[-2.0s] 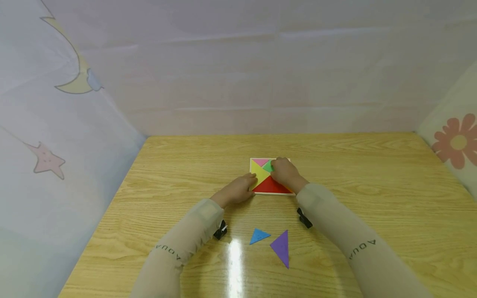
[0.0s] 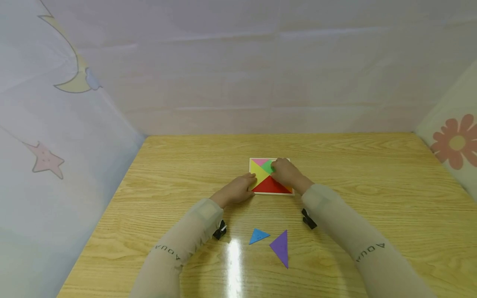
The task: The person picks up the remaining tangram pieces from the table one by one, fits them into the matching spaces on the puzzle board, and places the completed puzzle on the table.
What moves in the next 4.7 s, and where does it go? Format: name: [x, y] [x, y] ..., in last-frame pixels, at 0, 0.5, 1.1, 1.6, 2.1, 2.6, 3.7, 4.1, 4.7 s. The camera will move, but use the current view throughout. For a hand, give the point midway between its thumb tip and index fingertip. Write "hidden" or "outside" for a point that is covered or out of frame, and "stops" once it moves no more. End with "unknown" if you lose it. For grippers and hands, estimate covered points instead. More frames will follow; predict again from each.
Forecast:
right hand: [280, 175] [275, 176] [274, 183] [273, 187] [271, 195] [267, 199] [264, 214] [264, 218] [261, 226]

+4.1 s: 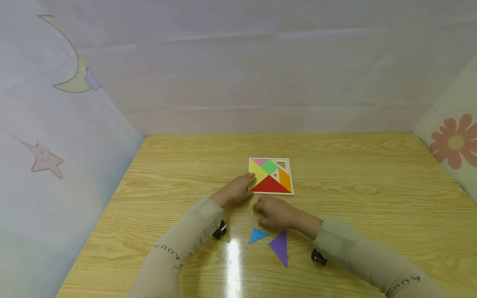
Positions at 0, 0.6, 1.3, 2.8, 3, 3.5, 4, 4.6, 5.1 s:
small blue triangle tangram piece: [258, 235] [258, 235] [258, 235] [257, 236] [257, 236] [256, 229] [256, 224] [258, 219] [258, 215]
right hand: [263, 217] [259, 226] [262, 233] [263, 236] [263, 234] [263, 228] [263, 223] [264, 218] [265, 212]

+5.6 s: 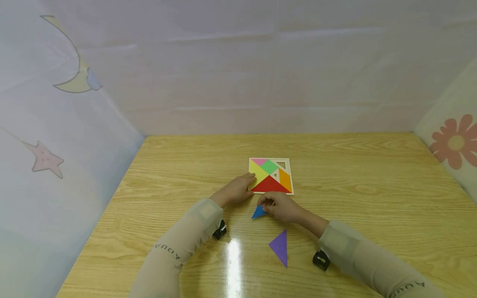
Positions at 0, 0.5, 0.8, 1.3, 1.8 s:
small blue triangle tangram piece: [260, 211] [262, 207] [264, 204] [266, 201] [266, 199]
right hand: [266, 209] [269, 204] [270, 201] [272, 197] [272, 195]

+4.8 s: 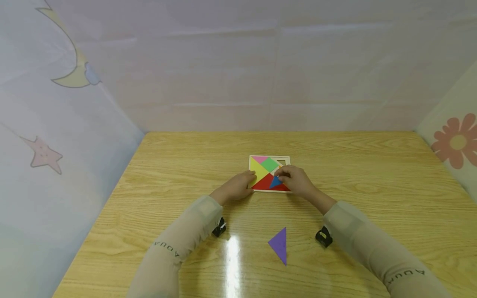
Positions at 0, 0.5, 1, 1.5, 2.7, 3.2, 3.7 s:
right hand: [283, 178] [284, 176] [285, 173] stops

